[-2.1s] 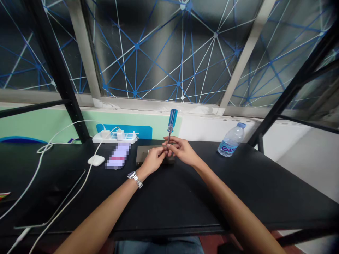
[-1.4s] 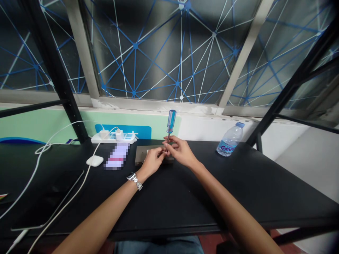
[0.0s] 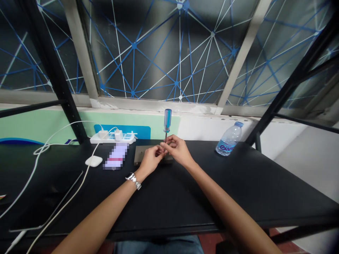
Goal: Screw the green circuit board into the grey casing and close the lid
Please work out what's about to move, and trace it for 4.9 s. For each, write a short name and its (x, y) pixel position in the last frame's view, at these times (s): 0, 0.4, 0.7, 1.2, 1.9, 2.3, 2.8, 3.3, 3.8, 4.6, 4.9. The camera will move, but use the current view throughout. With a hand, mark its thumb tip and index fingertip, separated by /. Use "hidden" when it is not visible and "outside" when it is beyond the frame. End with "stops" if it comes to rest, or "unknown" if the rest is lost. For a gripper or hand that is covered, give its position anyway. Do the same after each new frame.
blue-handled screwdriver: (167, 129) (168, 130) (180, 128) (185, 132) (183, 134) (182, 135) (180, 135) (165, 119) (173, 125) (168, 126) (165, 126)
grey casing with green circuit board: (154, 155) (154, 155) (154, 155) (154, 155) (153, 156) (151, 161) (152, 164) (153, 168) stops
left hand: (167, 152)/(164, 154) (161, 154)/(167, 153) (155, 160)/(166, 160) (157, 161)/(166, 159) (161, 159)/(152, 148) (154, 148)/(153, 146) (158, 149)/(166, 147) (156, 151)/(162, 149) (157, 151)/(164, 148) (156, 152)/(163, 150) (156, 152)/(162, 151)
right hand: (163, 145)/(165, 143) (165, 145)/(166, 145) (173, 138)/(175, 141) (178, 137)/(176, 140) (178, 138)/(176, 140) (178, 139)/(176, 140) (177, 140)/(175, 139) (162, 124)/(162, 122) (168, 131)/(169, 128) (164, 133)/(164, 129) (162, 134)/(160, 128)

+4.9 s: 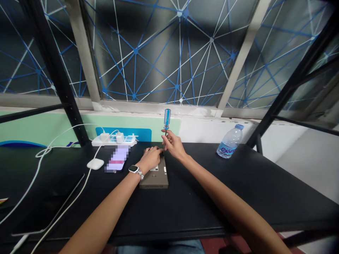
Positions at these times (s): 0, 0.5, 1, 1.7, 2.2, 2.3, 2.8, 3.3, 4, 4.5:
right hand: (164, 136)/(161, 131) (163, 138)/(164, 136) (165, 138)/(163, 141) (164, 140)/(162, 142) (164, 142)/(163, 143) (164, 141)/(162, 143) (162, 144)/(164, 145) (163, 144)/(164, 142) stops

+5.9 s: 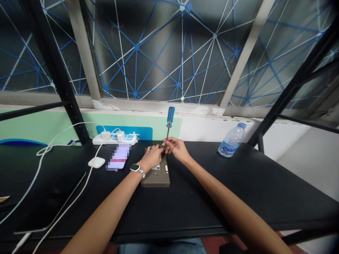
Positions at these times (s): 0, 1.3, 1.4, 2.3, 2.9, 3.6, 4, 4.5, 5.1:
blue-handled screwdriver: (169, 128) (183, 127) (190, 130) (197, 137) (195, 141) (191, 140) (186, 159) (193, 182) (193, 182)
grey casing with green circuit board: (156, 168) (156, 168) (156, 168) (163, 168) (163, 168) (163, 168) (164, 167) (165, 167) (168, 156)
left hand: (159, 153)/(164, 154) (159, 152)/(166, 152) (158, 152)/(166, 151) (167, 153)/(167, 155) (135, 156)/(138, 156) (152, 151)/(152, 148) (163, 153)/(163, 149) (160, 154)/(150, 147) (153, 141)/(151, 128)
right hand: (165, 141)/(163, 142) (175, 137)/(172, 137) (178, 138)/(176, 138) (181, 140)/(184, 141) (180, 142)/(183, 143) (178, 141)/(179, 144) (183, 159)/(189, 165) (175, 162)/(178, 157) (176, 161)/(176, 144)

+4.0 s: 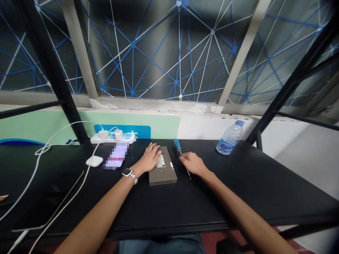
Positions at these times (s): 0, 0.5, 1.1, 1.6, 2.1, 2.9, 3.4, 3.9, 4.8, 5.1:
blue-handled screwdriver: (182, 157) (188, 179) (188, 179) (188, 179) (188, 179) (188, 179) (188, 179) (188, 179) (178, 160) (173, 140)
grey casing with green circuit board: (162, 165) (162, 165) (164, 154) (160, 166) (161, 158) (163, 162) (164, 166) (163, 169) (161, 172) (160, 173)
grey casing lid: hidden hidden hidden (161, 162) (165, 156) (184, 142) (152, 133) (151, 143) (155, 142) (155, 142)
left hand: (161, 152)/(161, 148) (158, 152)/(148, 146) (150, 139)/(148, 126) (159, 145)/(164, 153) (162, 146)/(162, 143) (157, 148)/(156, 148) (155, 156)/(152, 150) (154, 160)/(152, 152) (162, 151)/(165, 150) (159, 150)/(164, 151)
right hand: (181, 156)/(186, 163) (172, 160)/(176, 155) (173, 159)/(173, 142) (179, 161)/(175, 160) (174, 155)/(171, 159) (191, 140)/(188, 142) (161, 138)/(159, 136) (158, 145)/(155, 143) (170, 154)/(176, 156) (170, 133)/(173, 137)

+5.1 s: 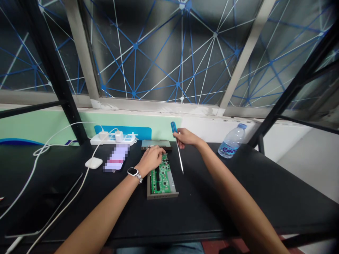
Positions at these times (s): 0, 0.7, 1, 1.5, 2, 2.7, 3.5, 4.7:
blue-handled screwdriver: (177, 145) (171, 133) (170, 133) (170, 133) (163, 133) (167, 132) stops
right hand: (172, 135)/(175, 139) (167, 130)/(169, 128) (167, 131)/(168, 128) (165, 132)/(166, 130) (160, 130)/(170, 132) (159, 129)/(170, 135) (161, 130)/(168, 135) (162, 132)/(165, 133)

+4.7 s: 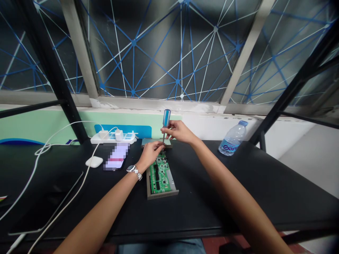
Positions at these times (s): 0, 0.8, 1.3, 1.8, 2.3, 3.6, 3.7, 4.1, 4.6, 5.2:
right hand: (161, 130)/(165, 131) (162, 136)/(164, 137) (162, 137)/(163, 137) (162, 137)/(162, 137) (160, 137)/(161, 138) (162, 139)/(162, 140) (161, 139)/(162, 140) (159, 139)/(159, 141) (162, 140)/(165, 140) (161, 141)/(160, 140)

